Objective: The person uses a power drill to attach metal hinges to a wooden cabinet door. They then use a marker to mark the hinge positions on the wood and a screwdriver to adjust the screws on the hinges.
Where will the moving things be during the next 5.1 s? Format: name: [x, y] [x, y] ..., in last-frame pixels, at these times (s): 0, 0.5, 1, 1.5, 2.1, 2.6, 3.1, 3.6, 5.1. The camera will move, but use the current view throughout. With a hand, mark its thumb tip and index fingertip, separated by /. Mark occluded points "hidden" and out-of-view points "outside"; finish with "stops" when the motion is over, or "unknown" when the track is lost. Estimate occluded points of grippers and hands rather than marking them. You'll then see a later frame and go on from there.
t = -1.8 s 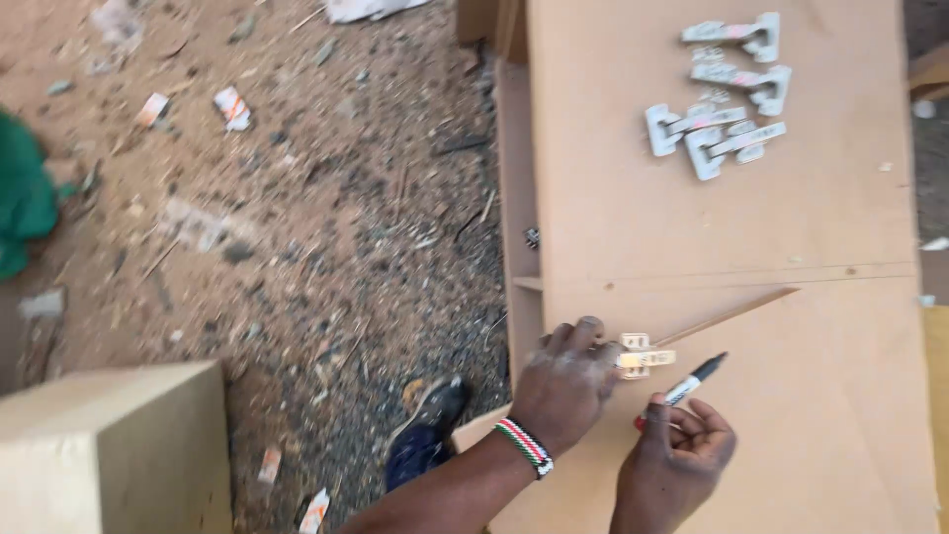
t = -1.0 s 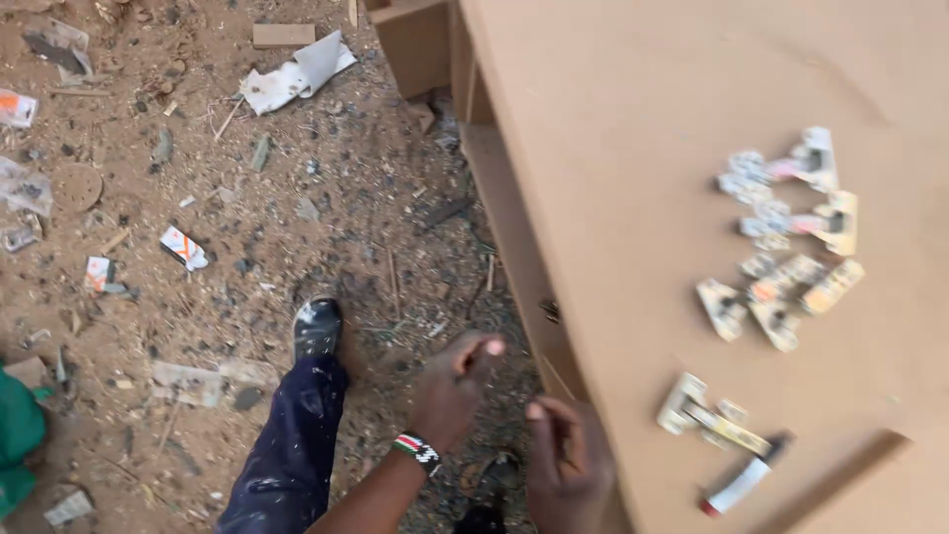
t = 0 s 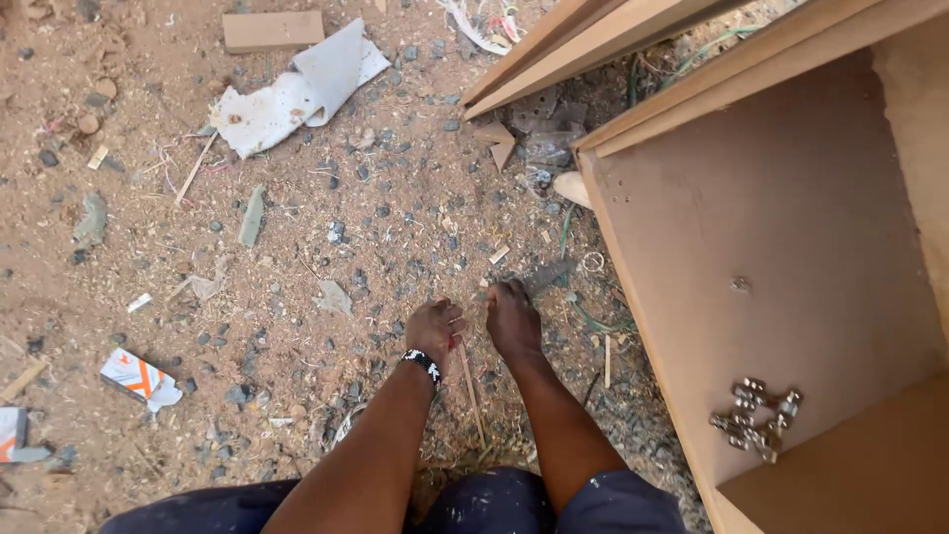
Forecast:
left hand: [439, 301]/[448, 301] outside outside outside outside outside outside outside outside
right hand: [491, 303]/[492, 303] outside outside outside outside outside outside outside outside

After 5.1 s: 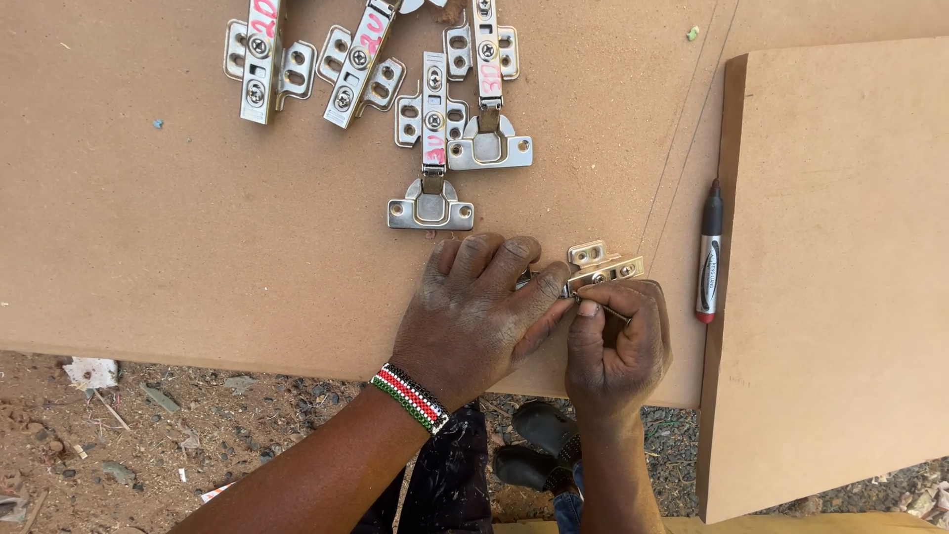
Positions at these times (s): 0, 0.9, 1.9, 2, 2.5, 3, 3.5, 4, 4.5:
long thin metal screw: [605, 309] [610, 304] [610, 307] [611, 307] [617, 305] [615, 307] [615, 305] [627, 307] [614, 305]
right hand: [595, 299]/[587, 295] [604, 298]/[596, 292] [600, 299]/[591, 294] [603, 298]/[594, 292] [606, 297]/[598, 292] [606, 298]/[600, 293] [607, 297]/[599, 293] [618, 298]/[611, 296] [608, 297]/[599, 294]

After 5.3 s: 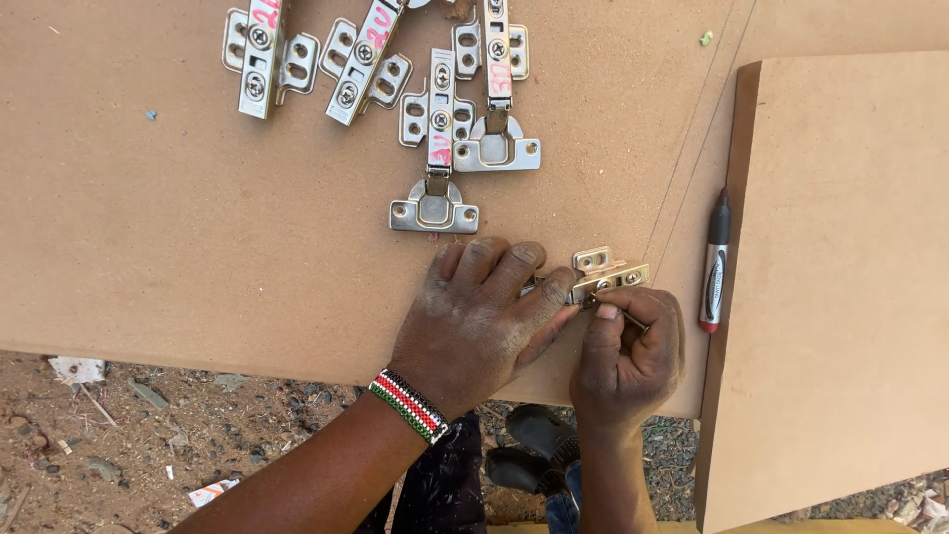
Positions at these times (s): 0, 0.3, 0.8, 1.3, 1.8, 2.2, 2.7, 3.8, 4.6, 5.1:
long thin metal screw: [623, 313] [632, 317] [633, 318] [679, 294] [675, 295] [662, 318] [645, 346] [623, 313] [624, 322] [633, 325]
right hand: [615, 305]/[606, 299] [624, 310]/[614, 306] [624, 309]/[616, 303] [623, 303]/[659, 279] [623, 298]/[662, 268] [672, 320]/[678, 272] [632, 325]/[623, 306] [613, 305]/[611, 286] [618, 326]/[609, 301] [625, 322]/[604, 303]

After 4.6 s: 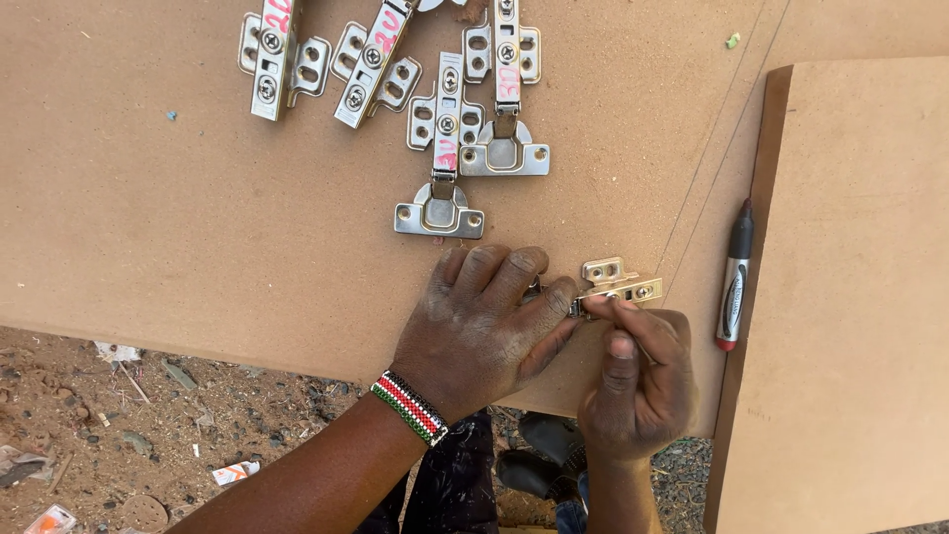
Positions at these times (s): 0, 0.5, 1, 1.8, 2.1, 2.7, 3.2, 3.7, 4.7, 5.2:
long thin metal screw: [630, 335] [640, 338] [631, 334] [650, 338] [651, 338] [651, 339] [653, 340] [641, 340] [625, 334] [634, 336]
right hand: [623, 339]/[616, 312] [631, 335]/[612, 314] [628, 328]/[606, 315] [656, 336]/[632, 327] [660, 333]/[634, 319] [665, 340]/[635, 334] [652, 344]/[636, 340] [630, 335]/[619, 324] [615, 325]/[603, 314] [625, 335]/[612, 325]

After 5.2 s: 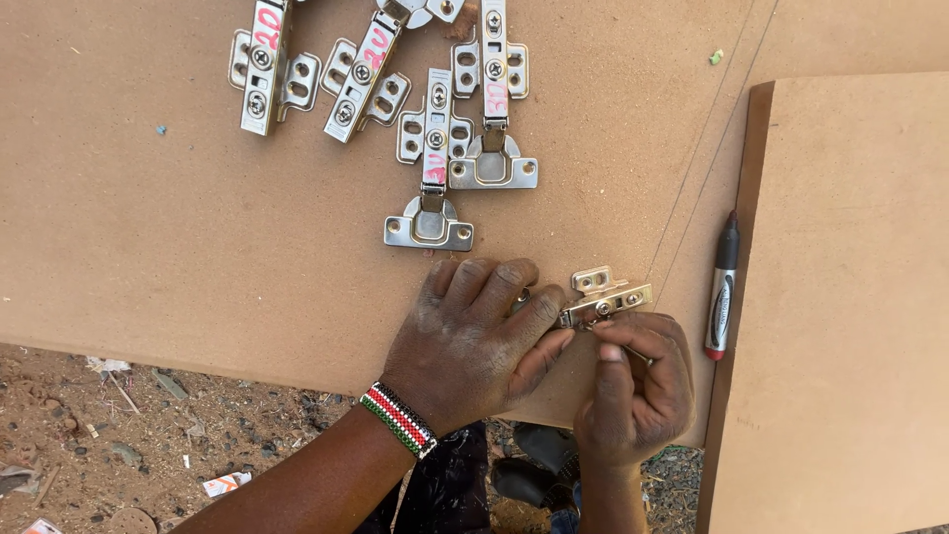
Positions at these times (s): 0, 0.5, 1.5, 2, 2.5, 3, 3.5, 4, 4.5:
long thin metal screw: [624, 346] [630, 357] [605, 335] stops
right hand: [615, 344]/[603, 335] [621, 352]/[610, 342] [599, 327]/[592, 315] [605, 329]/[605, 320] stops

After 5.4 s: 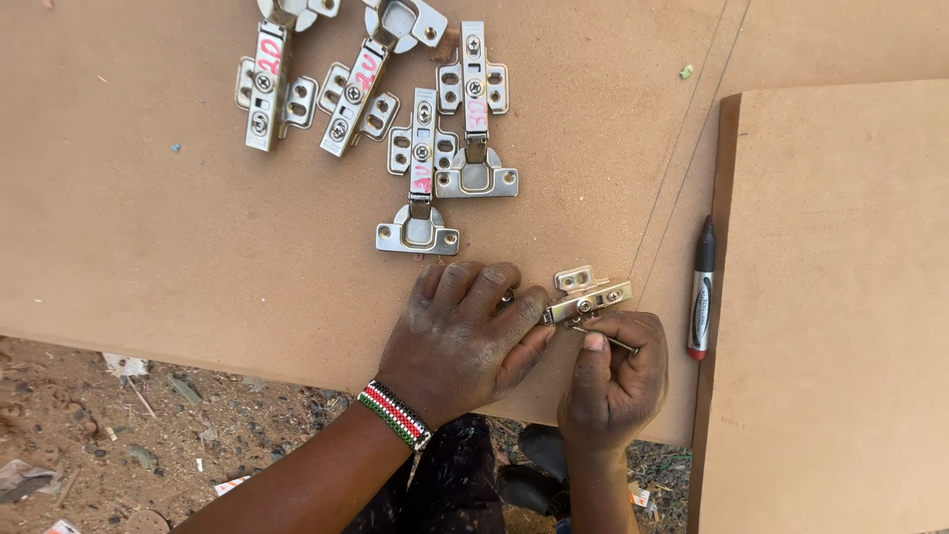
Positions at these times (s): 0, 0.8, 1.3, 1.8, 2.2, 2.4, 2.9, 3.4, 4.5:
black and silver marker pen: [701, 289] [701, 289] [701, 289] [701, 289] [678, 290] [673, 305] [705, 312] [650, 307] [618, 219]
unlabelled metal cabinet hinge: [569, 306] [606, 311] [606, 311] [606, 311] [606, 311] [606, 311] [606, 311] [606, 311] [620, 294]
long thin metal screw: [605, 338] [648, 374] [663, 436] hidden hidden hidden hidden hidden hidden
red marker cap: hidden hidden [579, 323] [615, 260] [639, 238] [638, 231] [653, 249] hidden [555, 195]
left hand: [551, 326]/[540, 296] [543, 311]/[536, 299] [620, 269]/[603, 258] [616, 269]/[623, 263] [634, 245]/[665, 229] [623, 241]/[656, 231] [653, 263]/[670, 259] [637, 288]/[629, 271] [591, 306]/[605, 276]
right hand: [600, 333]/[593, 331] [648, 368]/[632, 349] [665, 432]/[651, 408] [696, 381]/[687, 334] [666, 325]/[685, 317] [664, 335]/[677, 335] [717, 353]/[727, 330] [692, 350]/[677, 336] [669, 313]/[678, 303]

